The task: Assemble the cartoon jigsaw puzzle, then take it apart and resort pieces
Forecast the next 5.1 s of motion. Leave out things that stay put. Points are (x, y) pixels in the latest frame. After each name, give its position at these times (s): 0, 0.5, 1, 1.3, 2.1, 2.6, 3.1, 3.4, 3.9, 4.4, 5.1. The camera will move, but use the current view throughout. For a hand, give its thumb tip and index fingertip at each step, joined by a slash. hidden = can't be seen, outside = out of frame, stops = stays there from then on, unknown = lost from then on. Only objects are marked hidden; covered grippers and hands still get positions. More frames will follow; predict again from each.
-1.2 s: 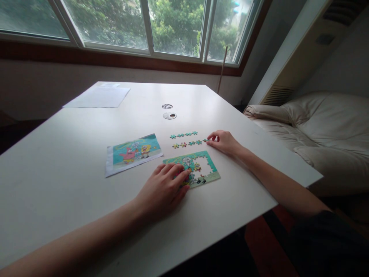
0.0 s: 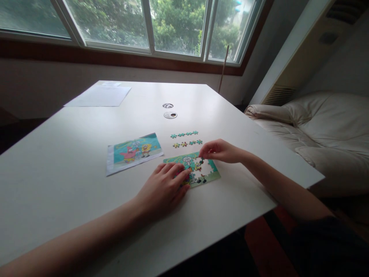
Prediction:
multicolored jigsaw piece: (201, 160) (195, 169) (194, 167) (187, 168) (185, 166) (187, 166) (190, 165) (196, 170) (196, 172) stops
left hand: (187, 185)/(192, 174) (187, 185)/(192, 175) (186, 182)/(190, 174) (186, 174)/(186, 174) (182, 166)/(180, 171) (184, 171)/(183, 174) (185, 171)/(184, 174) (185, 178)/(188, 178) (185, 182)/(191, 180) (184, 182)/(190, 180) (188, 188)/(196, 181)
right hand: (204, 157)/(200, 158) (199, 170)/(194, 169) (198, 168)/(192, 167) (193, 171)/(190, 165) (189, 171)/(189, 169) (190, 167)/(192, 166) (192, 165)/(192, 166) (198, 169)/(200, 169) (197, 173)/(201, 173) (198, 172)/(202, 171) (219, 167)/(207, 150)

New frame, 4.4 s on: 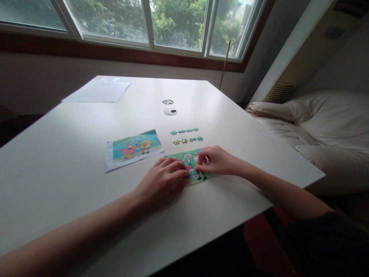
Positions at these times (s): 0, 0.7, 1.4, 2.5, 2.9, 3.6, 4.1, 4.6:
yellow and red jigsaw piece: (184, 141) (184, 141) (184, 141) (184, 141) (184, 140) (202, 157) (198, 162) (196, 168)
left hand: (184, 178)/(190, 177) (188, 185)/(197, 178) stops
right hand: (198, 169)/(203, 168) (220, 164)/(208, 147) (214, 168)/(205, 150) (183, 144)/(182, 139) (185, 144)/(183, 140) (204, 158)/(203, 156) (202, 165)/(198, 162) (199, 170)/(197, 167)

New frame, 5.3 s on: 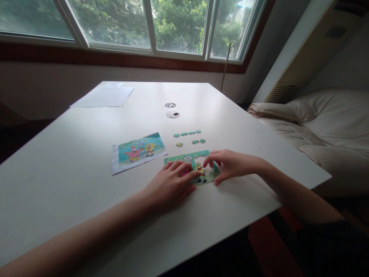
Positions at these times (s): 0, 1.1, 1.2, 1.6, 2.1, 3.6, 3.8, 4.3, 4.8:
yellow and green jigsaw piece: (179, 144) (179, 144) (179, 144) (179, 145) (181, 146) (202, 164) stops
right hand: (216, 185)/(206, 170) (207, 169)/(203, 166) (202, 159)/(200, 157) (182, 149)/(181, 144) (182, 149)/(184, 146) (206, 157)/(207, 156) (210, 146)/(210, 146) (206, 143)/(203, 140) (204, 142)/(201, 138)

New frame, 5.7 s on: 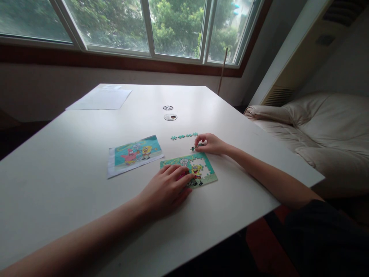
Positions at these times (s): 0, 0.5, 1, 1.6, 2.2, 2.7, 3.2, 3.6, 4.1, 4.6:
cartoon jigsaw puzzle board: (189, 172) (189, 172) (189, 172) (189, 172) (189, 172) (189, 172) (181, 174) stops
teal jigsaw piece: (193, 148) (201, 153) (199, 170) (202, 168) (202, 174) hidden hidden hidden hidden hidden
teal jigsaw piece: (200, 144) (200, 144) (200, 144) (200, 144) (200, 144) (200, 144) (204, 147) (208, 150) (206, 152) (205, 152)
left hand: (190, 189)/(198, 177) (189, 188)/(197, 178) (190, 187)/(197, 178) (188, 188)/(197, 178) (188, 188)/(197, 179) (188, 187)/(196, 178) (186, 187)/(186, 182) (196, 206)/(201, 191) stops
right hand: (197, 150)/(196, 147) (206, 154)/(202, 152) (202, 172)/(199, 173) (204, 169)/(203, 168) (203, 176)/(205, 172) (208, 157)/(210, 155) (206, 149)/(203, 147) (208, 153)/(208, 149) (207, 154)/(203, 154) (207, 155)/(202, 154)

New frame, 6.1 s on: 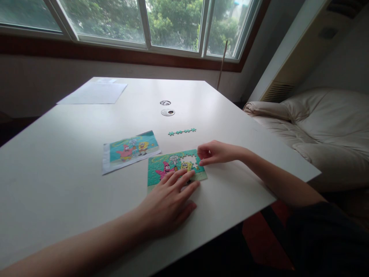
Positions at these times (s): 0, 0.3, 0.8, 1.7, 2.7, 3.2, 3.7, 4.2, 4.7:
teal jigsaw piece: (179, 132) (179, 132) (179, 132) (179, 133) (193, 162) (193, 161) (194, 162) hidden hidden
right hand: (202, 166)/(204, 162) (201, 169)/(204, 164) (199, 161)/(199, 156) (180, 137)/(180, 134) (196, 163)/(195, 161) (195, 163)/(196, 161) (194, 163)/(194, 161) (199, 148)/(198, 148) (199, 135)/(198, 134)

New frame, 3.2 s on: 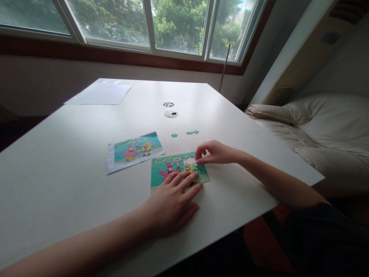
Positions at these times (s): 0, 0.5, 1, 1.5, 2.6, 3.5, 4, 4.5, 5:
teal jigsaw piece: (196, 132) (196, 132) (196, 132) (198, 135) (200, 138) (189, 161) (192, 162) (189, 162) (187, 160)
left hand: (195, 206)/(204, 188) (195, 206)/(204, 188) (195, 206)/(204, 188) (196, 208)/(206, 191) (178, 173)/(183, 168) (179, 172)/(183, 168) (178, 172)/(184, 167) (179, 172)/(184, 167) (179, 168)/(182, 166)
right hand: (198, 164)/(198, 163) (197, 165)/(196, 162) (201, 150)/(200, 150) (201, 137)/(200, 136) (202, 140)/(202, 138) (191, 161)/(189, 160) (196, 157)/(195, 156) (191, 167)/(187, 161) (189, 158)/(183, 157)

